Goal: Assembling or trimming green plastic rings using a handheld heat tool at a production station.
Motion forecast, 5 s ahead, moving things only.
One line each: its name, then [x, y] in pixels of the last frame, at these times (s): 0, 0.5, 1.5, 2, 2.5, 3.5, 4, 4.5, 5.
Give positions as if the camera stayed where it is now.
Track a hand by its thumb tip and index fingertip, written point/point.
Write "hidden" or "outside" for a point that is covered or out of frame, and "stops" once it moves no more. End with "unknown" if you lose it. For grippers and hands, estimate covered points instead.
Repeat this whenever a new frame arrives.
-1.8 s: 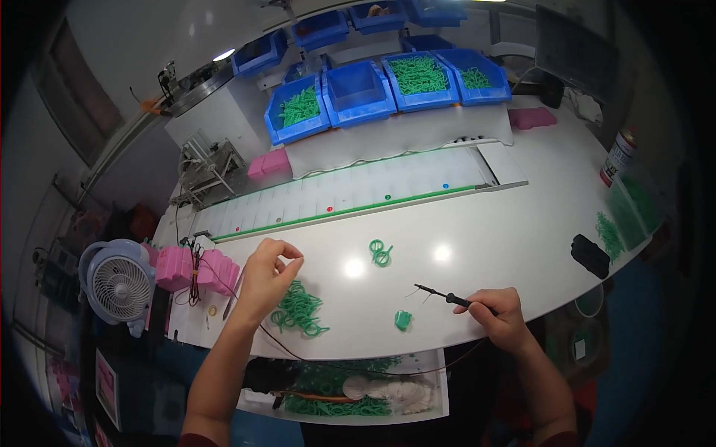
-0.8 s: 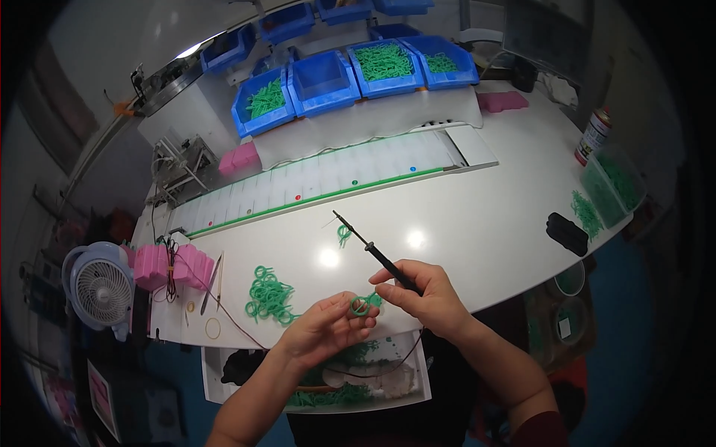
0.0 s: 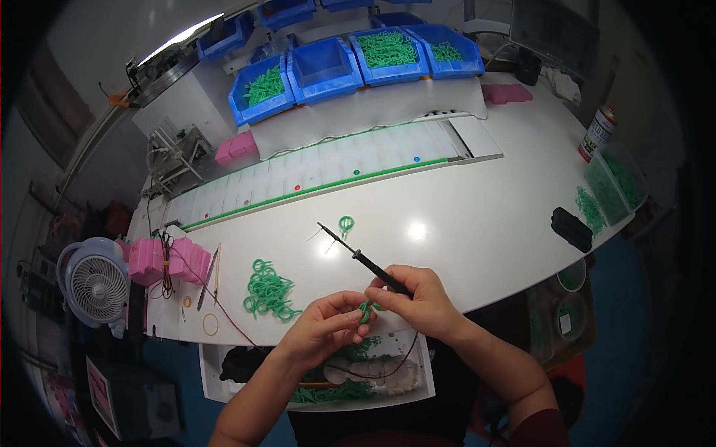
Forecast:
black handheld heat tool: [362, 259] [407, 283] [398, 289] [393, 293] [393, 293] [406, 300] [401, 303] [422, 282] [429, 269]
green plastic ring: [365, 312] [343, 289] hidden hidden [346, 290] [356, 314] [353, 317] hidden hidden
green plastic ring: [346, 225] [346, 225] [346, 225] [346, 225] [346, 225] [346, 225] [346, 225] [346, 225] [354, 249]
left hand: [356, 314]/[369, 301] [336, 290]/[343, 279] unknown
right hand: [372, 294]/[374, 294] [430, 291]/[430, 289] unknown

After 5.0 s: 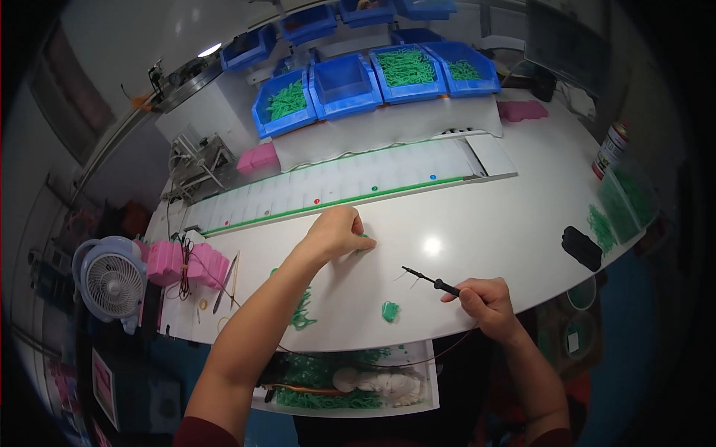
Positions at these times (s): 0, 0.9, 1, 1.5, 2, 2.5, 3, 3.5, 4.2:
black handheld heat tool: [442, 285] [387, 272] [387, 272] [403, 270] [418, 279] [415, 284] [414, 291] [414, 293] [426, 282]
green plastic ring: [369, 264] [384, 309] [386, 310] [370, 294] [359, 286] [358, 285] [358, 287] [359, 289] [373, 303]
left hand: [369, 245]/[354, 235] [374, 305]/[385, 299] [376, 307]/[388, 301] [364, 298]/[371, 285] [353, 288]/[360, 276] [352, 288]/[358, 277] [354, 289]/[358, 276] [356, 294]/[359, 277] [370, 306]/[373, 293]
right hand: [460, 291]/[447, 298] [393, 304]/[397, 297] [394, 304]/[397, 297] [415, 290]/[411, 289] [434, 290]/[427, 293] [435, 296]/[430, 296] [433, 302]/[432, 298] stops

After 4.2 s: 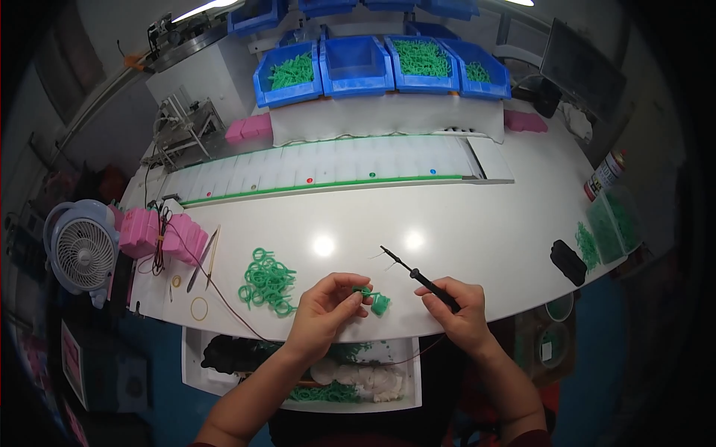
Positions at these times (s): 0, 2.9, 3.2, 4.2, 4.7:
black handheld heat tool: [420, 277] [417, 302] [418, 301] [424, 298] [428, 296]
right hand: [423, 299]/[421, 293] [433, 308]/[435, 303] unknown

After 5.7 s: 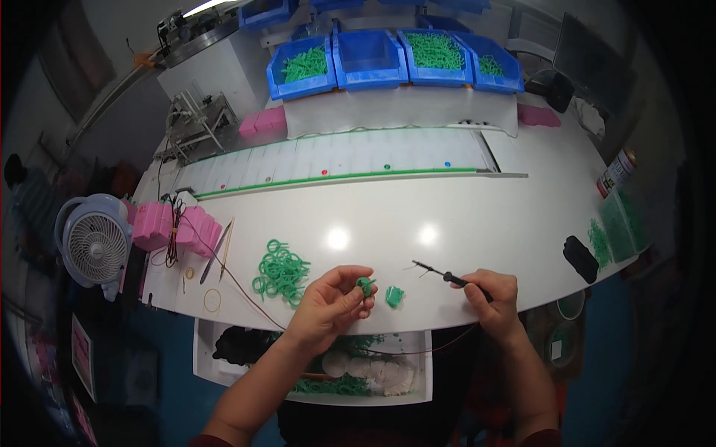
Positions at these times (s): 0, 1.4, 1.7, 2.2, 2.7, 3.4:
black handheld heat tool: [452, 278] [441, 231] [412, 208] [414, 219] [405, 232] [405, 232]
green plastic ring: [365, 287] [268, 272] [268, 262] hidden hidden hidden
left hand: [360, 289]/[368, 270] [264, 274]/[268, 256] [266, 265]/[269, 251] [292, 269]/[292, 256] [235, 260]/[230, 250] [344, 363]/[364, 358]
right hand: [464, 284]/[461, 281] [450, 256]/[452, 255] [428, 231]/[433, 227] [426, 234]/[437, 234] [300, 311]/[277, 252] [286, 291]/[280, 274]

